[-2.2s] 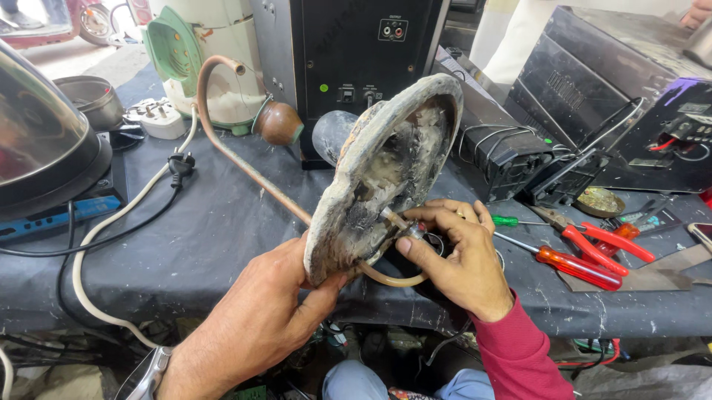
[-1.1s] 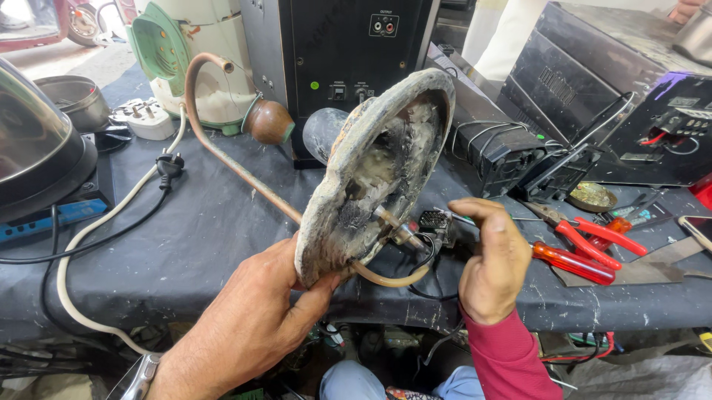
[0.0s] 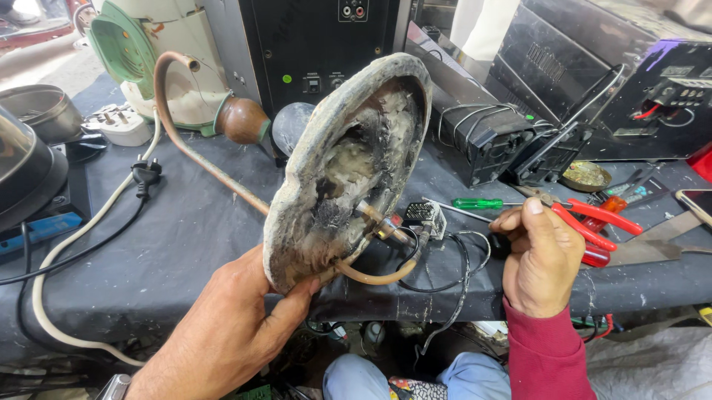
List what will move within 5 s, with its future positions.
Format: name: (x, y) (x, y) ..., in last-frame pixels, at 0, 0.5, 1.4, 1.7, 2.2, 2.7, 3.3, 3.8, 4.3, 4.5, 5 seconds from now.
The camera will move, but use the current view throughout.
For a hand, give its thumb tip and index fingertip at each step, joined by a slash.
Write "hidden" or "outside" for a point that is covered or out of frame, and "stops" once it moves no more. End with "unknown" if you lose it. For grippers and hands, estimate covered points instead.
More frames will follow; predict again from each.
right hand: (537, 204)/(514, 219) (528, 207)/(512, 211) (527, 207)/(513, 212) (524, 207)/(508, 214) (523, 207)/(508, 215) (520, 206)/(505, 213) stops

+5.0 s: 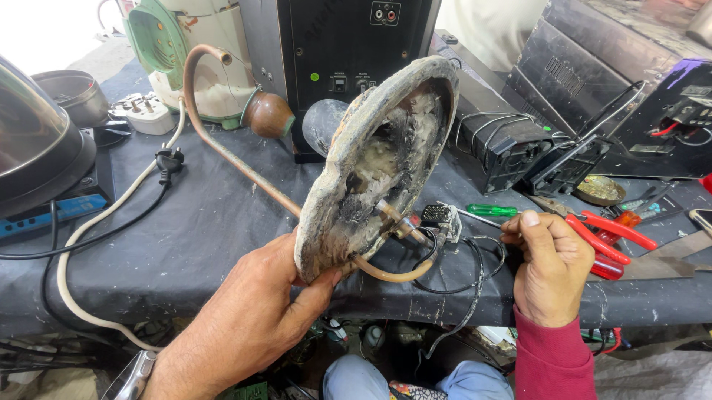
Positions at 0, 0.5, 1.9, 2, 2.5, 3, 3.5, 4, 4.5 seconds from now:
stone-look lingam fountain with copper pipe, hanging pot and pump: (373, 167) (374, 167) (371, 168) (373, 168) (376, 165) (370, 169) (376, 165) (377, 170) (402, 173)
left hand: (337, 275)/(344, 256) (336, 278)/(343, 258) (335, 277)/(345, 253) (336, 277)/(346, 256) (333, 276)/(342, 238) (324, 284)/(313, 179) (331, 278)/(324, 186) (329, 282)/(318, 184) (337, 287)/(329, 191)
right hand: (531, 216)/(517, 223) (532, 217)/(518, 222) (530, 217)/(516, 223) (531, 217)/(517, 222) (521, 227)/(519, 226) (507, 226)/(510, 235) (387, 250)/(409, 212) (399, 245)/(405, 210) (401, 247)/(410, 212)

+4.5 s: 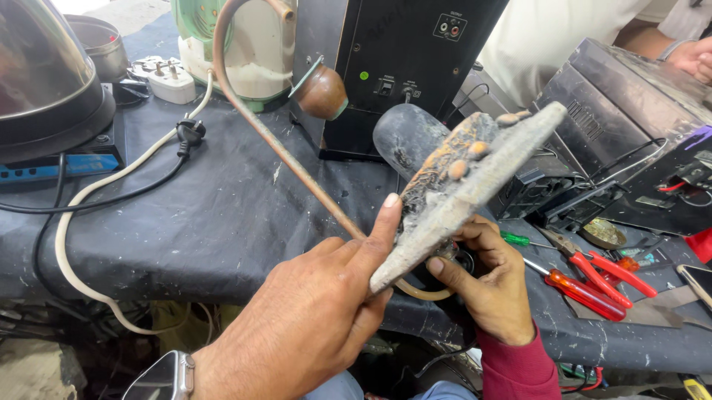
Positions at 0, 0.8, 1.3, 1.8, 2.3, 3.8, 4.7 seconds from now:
stone-look lingam fountain with copper pipe, hanging pot and pump: (454, 191) (483, 195) (491, 202) (492, 202) (492, 200) (420, 183) (436, 181)
left hand: (384, 299)/(388, 198) (378, 308)/(390, 208) (372, 309)/(397, 211) (373, 306)/(396, 209) (374, 301)/(397, 206) (377, 297)/(380, 187) (376, 293)/(376, 188)
right hand: (431, 265)/(444, 230) (453, 266)/(452, 234) (456, 253)/(459, 224) (461, 253)/(463, 226) (470, 259)/(470, 230) (481, 258)/(490, 218) (482, 255)/(488, 222)

